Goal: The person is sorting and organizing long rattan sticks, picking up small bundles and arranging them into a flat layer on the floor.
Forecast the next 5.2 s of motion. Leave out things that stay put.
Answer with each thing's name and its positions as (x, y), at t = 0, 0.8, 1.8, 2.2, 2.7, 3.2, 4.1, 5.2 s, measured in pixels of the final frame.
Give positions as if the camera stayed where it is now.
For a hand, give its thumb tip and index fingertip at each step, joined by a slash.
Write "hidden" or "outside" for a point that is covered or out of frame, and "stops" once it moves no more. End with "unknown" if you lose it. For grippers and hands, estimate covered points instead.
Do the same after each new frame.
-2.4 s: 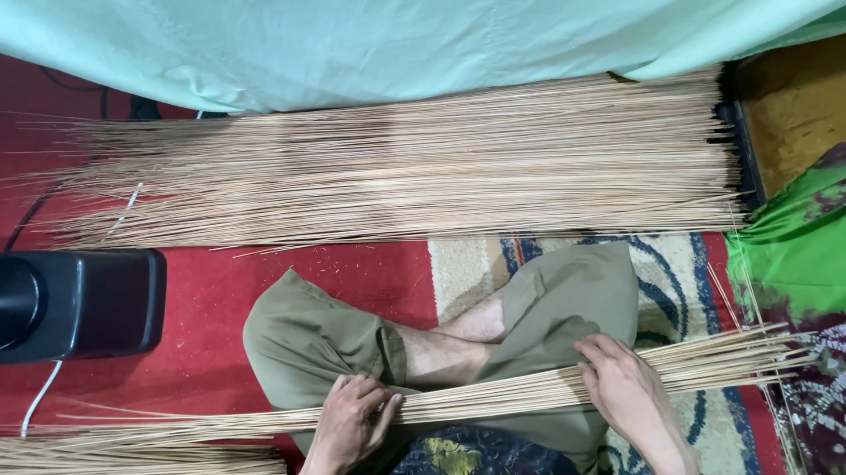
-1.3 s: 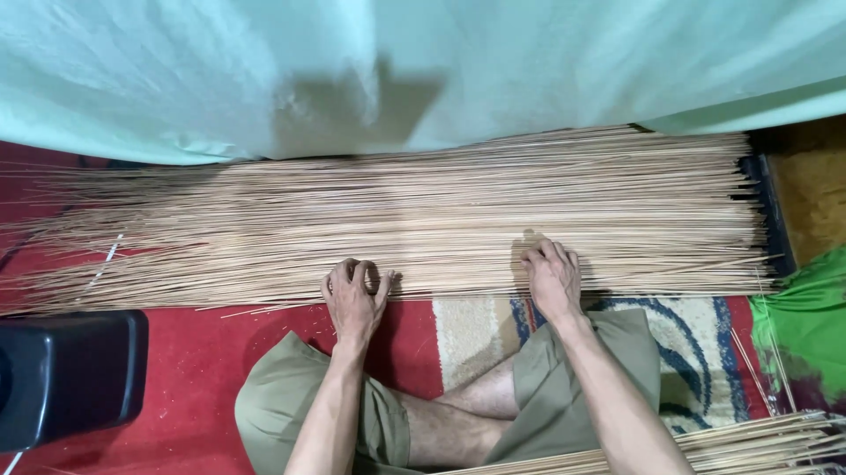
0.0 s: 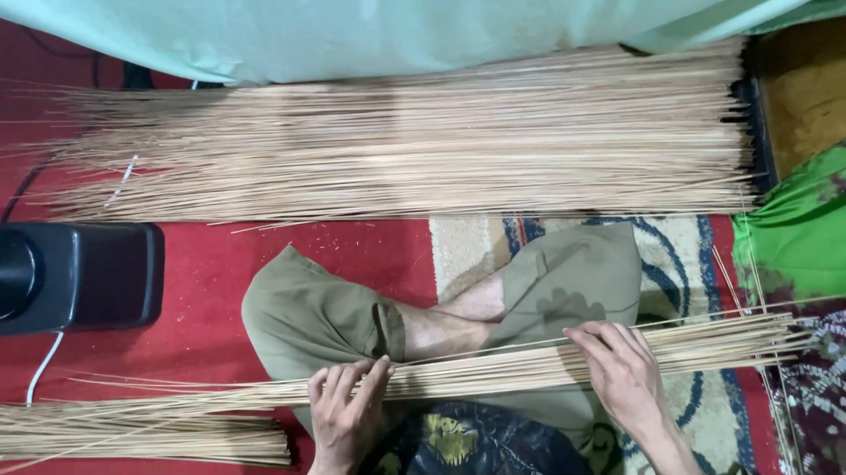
thin rattan stick: hidden hidden hidden (426, 214) (410, 322) (444, 387) hidden hidden
left hand: (385, 372)/(384, 354) (390, 341)/(383, 328) (402, 208)/(402, 200) (402, 211)/(404, 208) (402, 330)/(404, 313) (408, 398)/(405, 377) (408, 365)/(397, 347) (387, 191)/(382, 180)
right hand: (583, 353)/(568, 331) (550, 345)/(550, 329) (505, 194)/(508, 197) (517, 201)/(517, 201) (565, 305)/(551, 288) (566, 373)/(550, 351) (546, 359)/(544, 344) (503, 185)/(503, 184)

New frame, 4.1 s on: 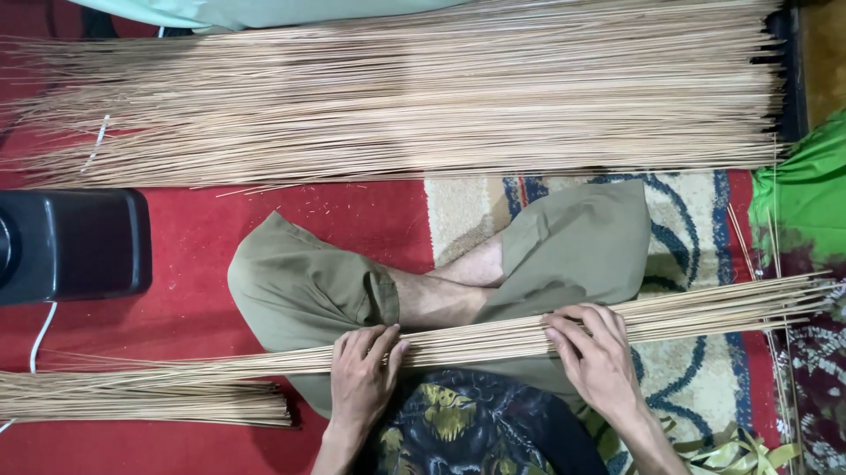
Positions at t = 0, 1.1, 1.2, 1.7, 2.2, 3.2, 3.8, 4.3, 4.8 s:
bundle of rattan sticks: (436, 347) (428, 363) (428, 363) (428, 363) (428, 363) (427, 353) (424, 366) stops
left hand: (406, 343)/(394, 325) (379, 160)/(373, 148) (380, 160)/(375, 148) (374, 155)/(377, 151) (374, 208)/(381, 201) (383, 359)/(377, 346) (375, 314)/(370, 306) (387, 181)/(380, 167) (384, 175)/(384, 166)
right hand: (548, 335)/(547, 320) (504, 151)/(504, 149) (504, 149)/(504, 148) (508, 142)/(507, 143) (545, 184)/(534, 181) (570, 346)/(556, 326) (535, 306)/(531, 291) (513, 160)/(511, 158) (508, 162)/(508, 160)

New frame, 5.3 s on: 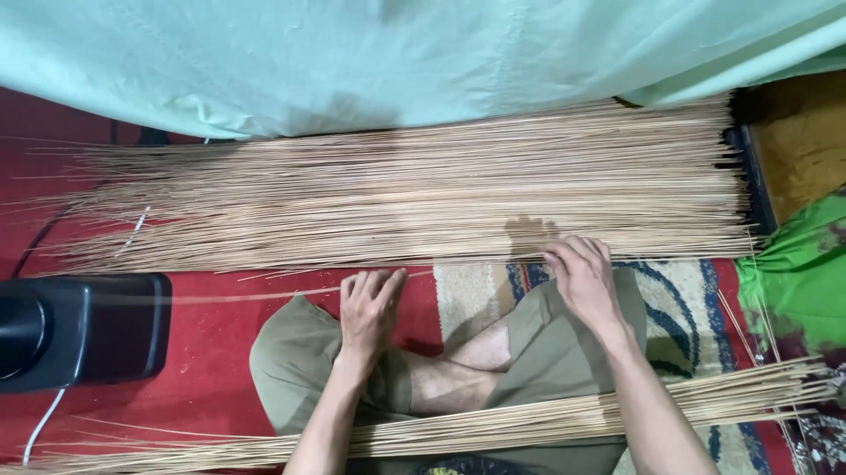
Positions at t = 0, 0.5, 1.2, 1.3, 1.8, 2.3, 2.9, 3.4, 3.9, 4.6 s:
thin rattan stick: (430, 272) (459, 396) hidden hidden hidden hidden hidden hidden hidden hidden
thin rattan stick: hidden hidden hidden hidden hidden hidden hidden (483, 339) (497, 395) (513, 364)
left hand: (403, 279)/(407, 273) (390, 420)/(391, 402) (392, 416)/(384, 403) (388, 398)/(384, 390) (411, 256)/(409, 245) (418, 245)/(412, 236) (412, 255)/(415, 252) (392, 359)/(391, 342) (397, 414)/(399, 402) (408, 375)/(409, 359)
right hand: (544, 256)/(541, 254) (575, 384)/(568, 369) (560, 400)/(557, 383) (556, 385)/(550, 372) (514, 249)/(513, 244) (506, 233)/(506, 231) (513, 237)/(511, 234) (573, 334)/(568, 324) (581, 397)/(576, 387) (624, 378)/(618, 367)

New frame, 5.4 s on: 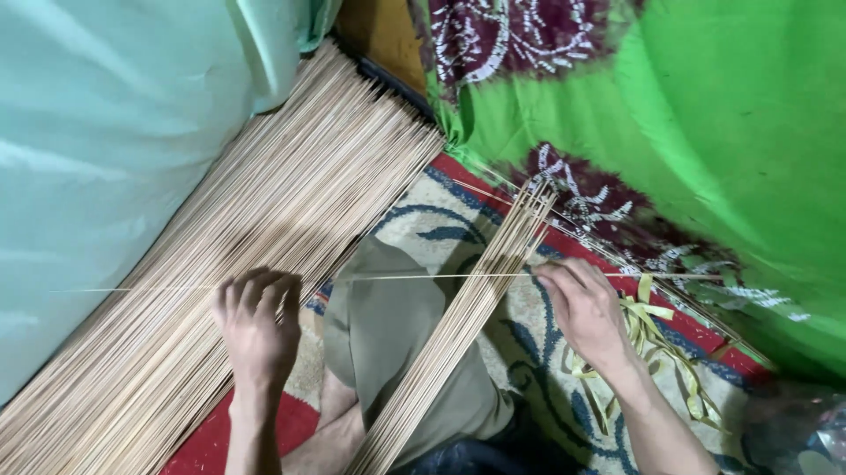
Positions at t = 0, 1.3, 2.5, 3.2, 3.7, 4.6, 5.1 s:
bundle of rattan sticks: (386, 435) (421, 353) (433, 385) stops
thin rattan stick: (403, 277) (620, 243) (579, 222) hidden hidden hidden hidden
left hand: (303, 284)/(299, 279) (538, 228)/(523, 226) (524, 250)/(518, 243) (525, 249)/(500, 220) (506, 212)/(493, 212) (454, 253)/(440, 230) (322, 344)/(318, 342)
right hand: (543, 282)/(536, 270) (689, 290)/(683, 288) (622, 252)/(624, 256) (569, 222)/(564, 214) (575, 214)/(569, 209) (565, 199)/(563, 195) (358, 263)/(351, 248)

